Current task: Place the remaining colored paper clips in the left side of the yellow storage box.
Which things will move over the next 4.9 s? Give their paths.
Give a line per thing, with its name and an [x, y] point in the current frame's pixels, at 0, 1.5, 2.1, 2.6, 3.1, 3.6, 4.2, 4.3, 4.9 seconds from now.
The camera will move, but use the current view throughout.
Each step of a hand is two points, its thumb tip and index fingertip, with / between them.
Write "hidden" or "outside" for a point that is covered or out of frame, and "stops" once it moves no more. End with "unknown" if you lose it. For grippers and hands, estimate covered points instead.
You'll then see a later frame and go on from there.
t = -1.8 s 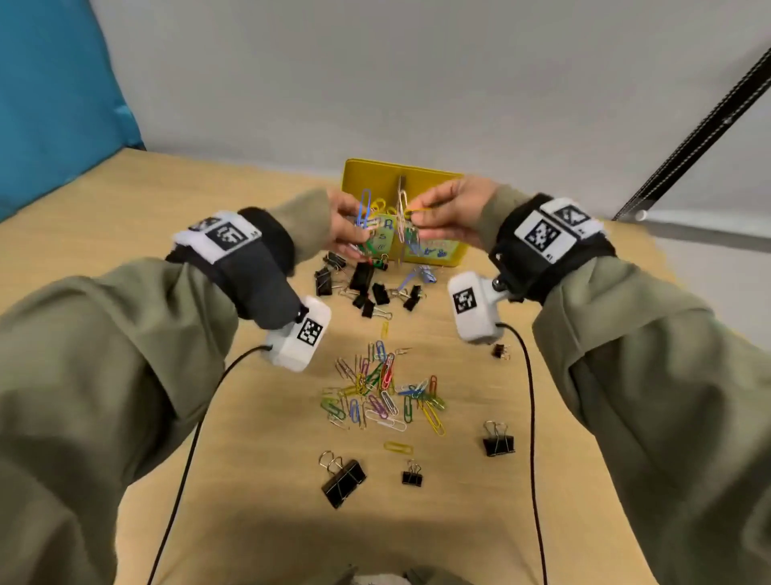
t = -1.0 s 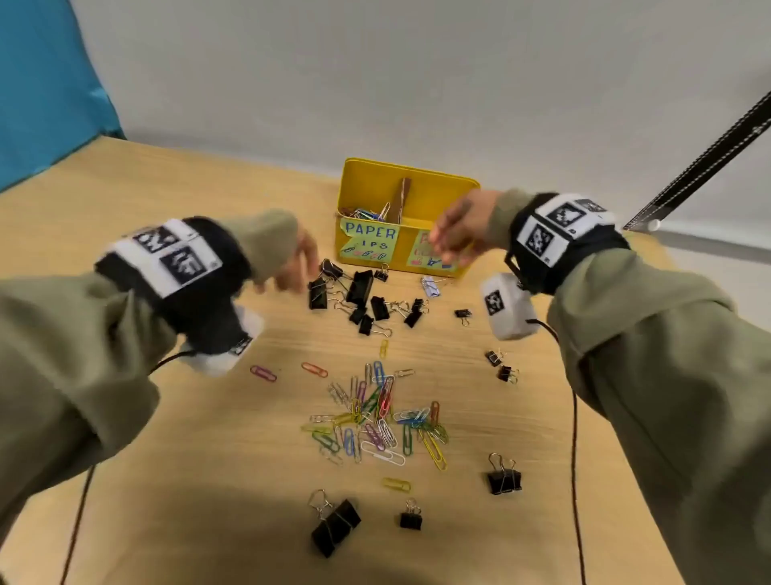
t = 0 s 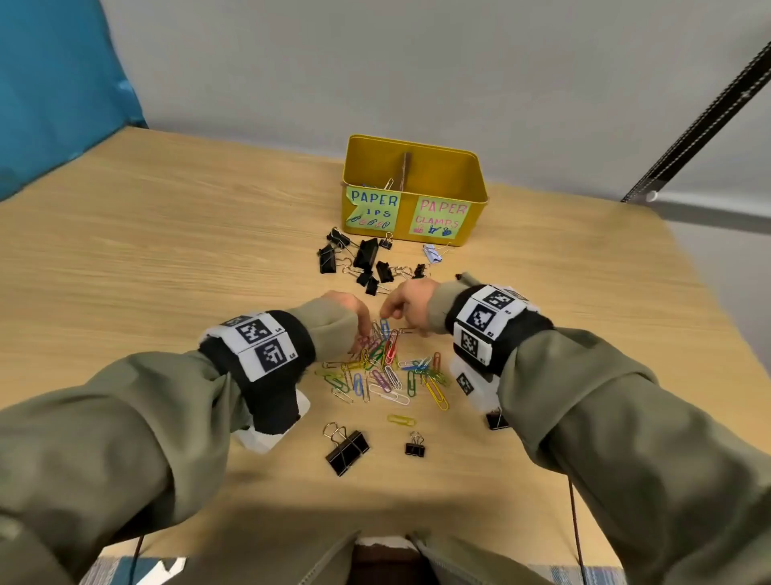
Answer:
bunch of colored paper clips: [383, 367] [390, 363] [393, 337] [402, 179] [372, 183] hidden hidden hidden hidden
small bunch of colored paper clips: hidden hidden hidden [385, 353] [385, 353] [385, 353] [388, 376] [387, 373] [384, 363]
left hand: [359, 342]/[368, 329] [372, 405]/[379, 330] [376, 341]/[379, 324] [374, 202]/[380, 190] [362, 159]/[365, 148] [363, 350]/[380, 324] [356, 390]/[371, 359] [363, 385]/[376, 354] [368, 383]/[372, 345]
right hand: [406, 307]/[384, 314] [394, 396]/[400, 333] [401, 352]/[397, 341] [410, 200]/[402, 187] [390, 159]/[383, 147] [404, 328]/[385, 333] [402, 401]/[403, 359] [394, 394]/[396, 356] [386, 388]/[388, 345]

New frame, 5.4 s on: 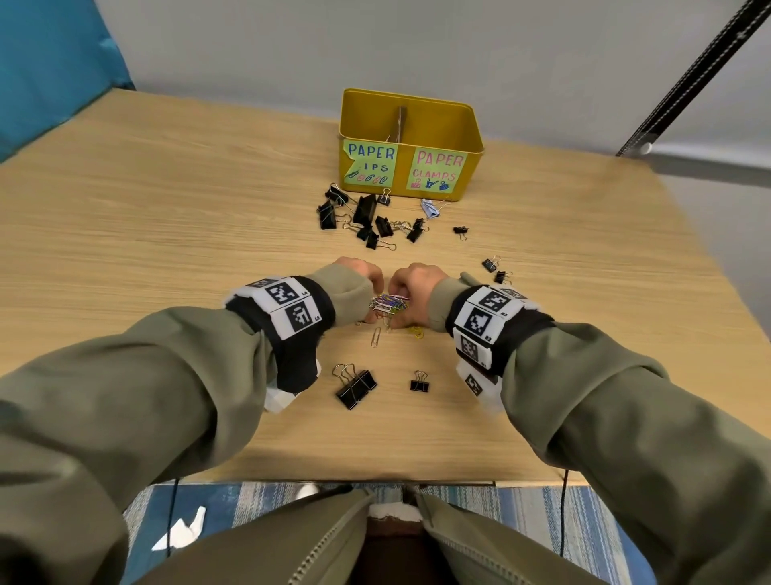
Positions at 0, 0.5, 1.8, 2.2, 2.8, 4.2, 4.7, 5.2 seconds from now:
small bunch of colored paper clips: [388, 304] [390, 296] [370, 134] hidden hidden hidden hidden hidden
few yellow and white paper clips: hidden hidden [387, 306] [387, 306] [383, 307] [377, 254] [361, 254] hidden
right hand: [388, 324]/[392, 291] [389, 309]/[388, 292] [394, 101]/[380, 96] [396, 268]/[381, 269] [385, 328]/[380, 294] [401, 240]/[400, 251] [380, 295]/[389, 291] [410, 273]/[409, 265]

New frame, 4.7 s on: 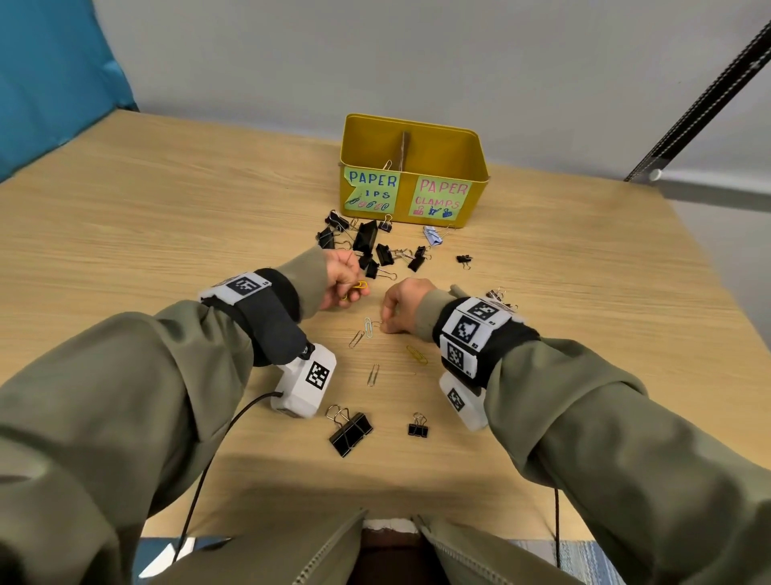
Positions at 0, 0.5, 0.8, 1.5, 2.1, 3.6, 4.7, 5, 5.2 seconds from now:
left hand: [329, 293]/[348, 276] [379, 304]/[371, 312] [368, 333]/[371, 325] [343, 316]/[361, 316] [361, 346]/[358, 343] [361, 322]/[360, 316] [353, 205]/[347, 206] [356, 216]/[349, 214] [359, 208]/[347, 217]
right hand: [379, 328]/[388, 325] [410, 305]/[409, 299] [412, 296]/[406, 309] [399, 326]/[399, 329] [407, 362]/[414, 354] [367, 376]/[361, 367] [408, 185]/[401, 189] [376, 75]/[391, 115] [375, 69]/[395, 99]

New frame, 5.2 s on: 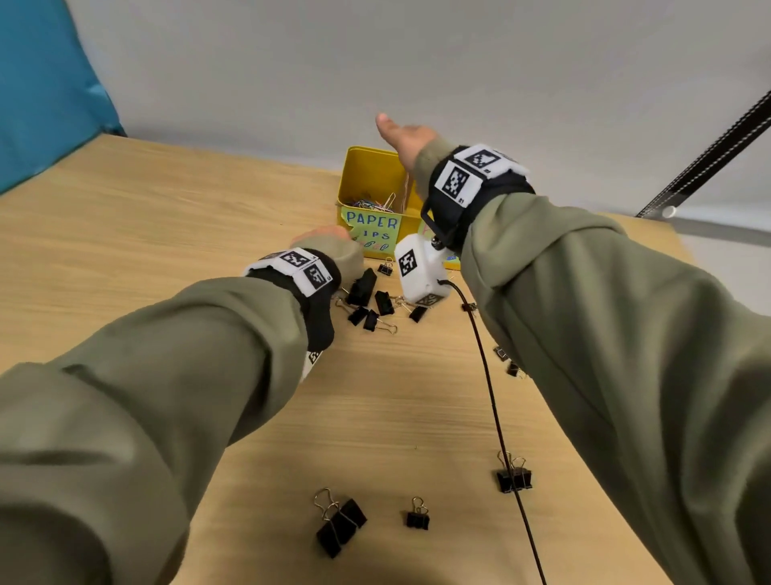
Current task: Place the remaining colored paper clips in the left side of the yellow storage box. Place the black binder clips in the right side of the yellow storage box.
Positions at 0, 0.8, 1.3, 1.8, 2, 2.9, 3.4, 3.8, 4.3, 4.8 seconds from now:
bunch of black binder clips: [327, 278] [327, 278] [331, 285] [333, 300] [342, 272] hidden hidden hidden hidden hidden
bunch of black binder clips: [363, 288] [363, 288] [364, 293] [395, 293] [428, 274] hidden hidden hidden hidden hidden
blue and white clip: [436, 283] [436, 283] [436, 283] [436, 283] [436, 283] [436, 283] [437, 308] [458, 304] [444, 321] [456, 269]
black binder clip: hidden hidden hidden [408, 352] [408, 352] [408, 352] [408, 352] [414, 367] [405, 341] [396, 314]
left hand: [358, 252]/[344, 261] [339, 162]/[347, 153] [325, 320]/[340, 267] [319, 320]/[340, 291] [337, 306]/[352, 274] [422, 328]/[416, 261] [405, 323]/[405, 315] [427, 360]/[426, 339] [415, 368]/[417, 343] [402, 326]/[402, 313]
right hand: [378, 111]/[399, 138] [372, 264]/[381, 249] [348, 325]/[351, 269] [395, 320]/[381, 307] [406, 281]/[397, 267] [425, 318]/[426, 263] [432, 323]/[424, 314] [456, 320]/[446, 311] [449, 334]/[439, 323] [449, 291]/[450, 276]

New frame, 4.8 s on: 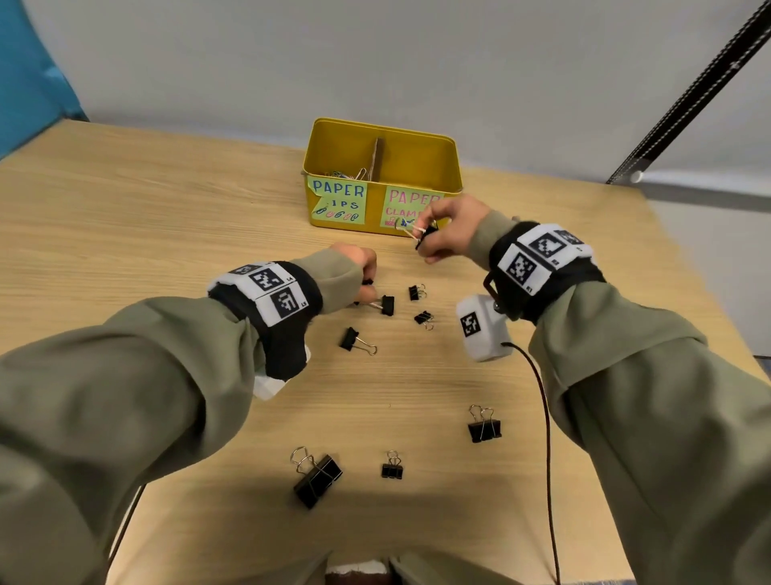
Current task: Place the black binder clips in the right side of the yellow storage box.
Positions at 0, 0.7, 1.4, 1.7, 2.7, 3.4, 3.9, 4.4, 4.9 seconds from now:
black binder clip: [367, 282] [407, 176] hidden hidden hidden hidden hidden hidden hidden
black binder clip: [349, 339] [349, 339] [387, 326] [395, 321] [377, 283] hidden hidden hidden hidden
black binder clip: [387, 305] [387, 305] [398, 313] [408, 322] hidden hidden hidden hidden hidden
few small black binder clips: [419, 305] [419, 305] [422, 305] [428, 321] [417, 321] hidden hidden hidden hidden
large black binder clip: [317, 481] [317, 481] [317, 481] [317, 481] [317, 481] [317, 481] [320, 455] [323, 435] [352, 317]
small black binder clip: [392, 470] [392, 470] [392, 470] [392, 470] [392, 470] [392, 470] [392, 470] [399, 408] [405, 354]
medium black binder clip: [484, 431] [484, 431] [484, 431] [484, 431] [484, 431] [484, 431] [457, 396] [433, 364] [411, 335]
left hand: [374, 293]/[373, 282] [419, 159]/[413, 138] [378, 343]/[395, 285] [386, 327]/[392, 296] [381, 296]/[374, 284] [389, 238]/[390, 194] unknown
right hand: [418, 257]/[417, 240] [448, 170]/[439, 169] [414, 337]/[421, 265] [413, 329]/[413, 317] [406, 325]/[409, 317] [424, 180]/[413, 178] [423, 517]/[426, 420] [383, 455]/[374, 424] [400, 356]/[398, 346]

